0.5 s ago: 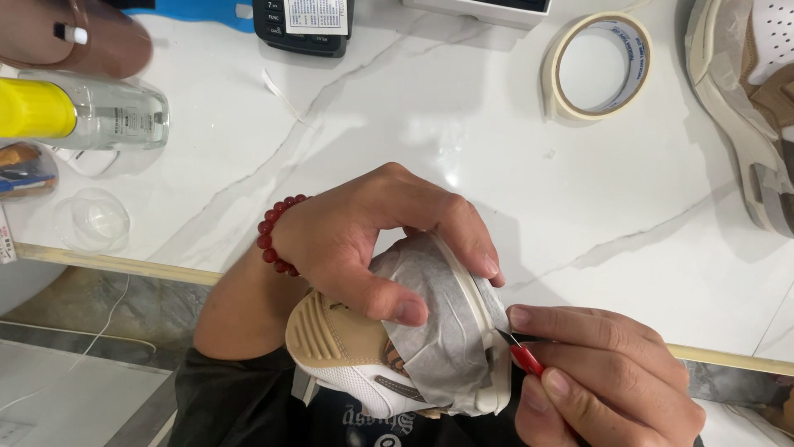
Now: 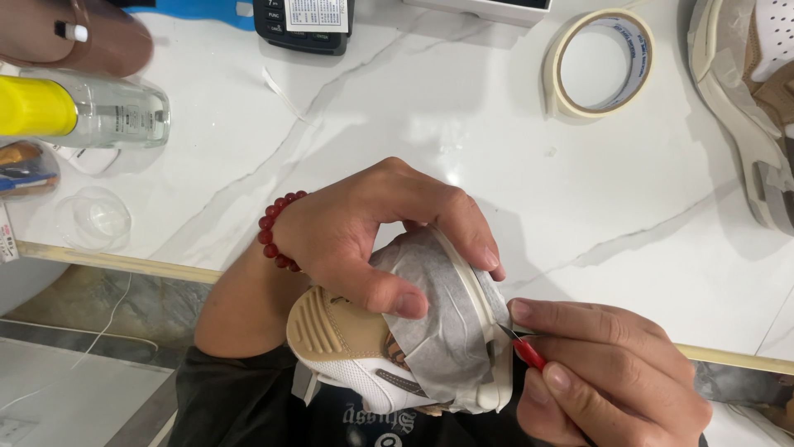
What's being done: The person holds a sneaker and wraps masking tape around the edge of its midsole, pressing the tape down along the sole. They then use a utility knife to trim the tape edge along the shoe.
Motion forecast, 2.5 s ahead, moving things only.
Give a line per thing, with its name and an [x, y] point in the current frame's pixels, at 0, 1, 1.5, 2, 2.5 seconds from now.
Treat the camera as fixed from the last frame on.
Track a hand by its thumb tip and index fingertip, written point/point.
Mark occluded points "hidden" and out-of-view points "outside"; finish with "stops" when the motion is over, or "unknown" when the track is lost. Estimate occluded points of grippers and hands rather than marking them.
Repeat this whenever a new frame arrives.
red utility knife: [531, 355] [535, 358] [539, 356] [546, 357] [548, 355]
right hand: [517, 360]/[556, 367] [510, 375]/[542, 362] [524, 366]/[534, 361] [536, 364]/[540, 361] [536, 368]/[549, 356]

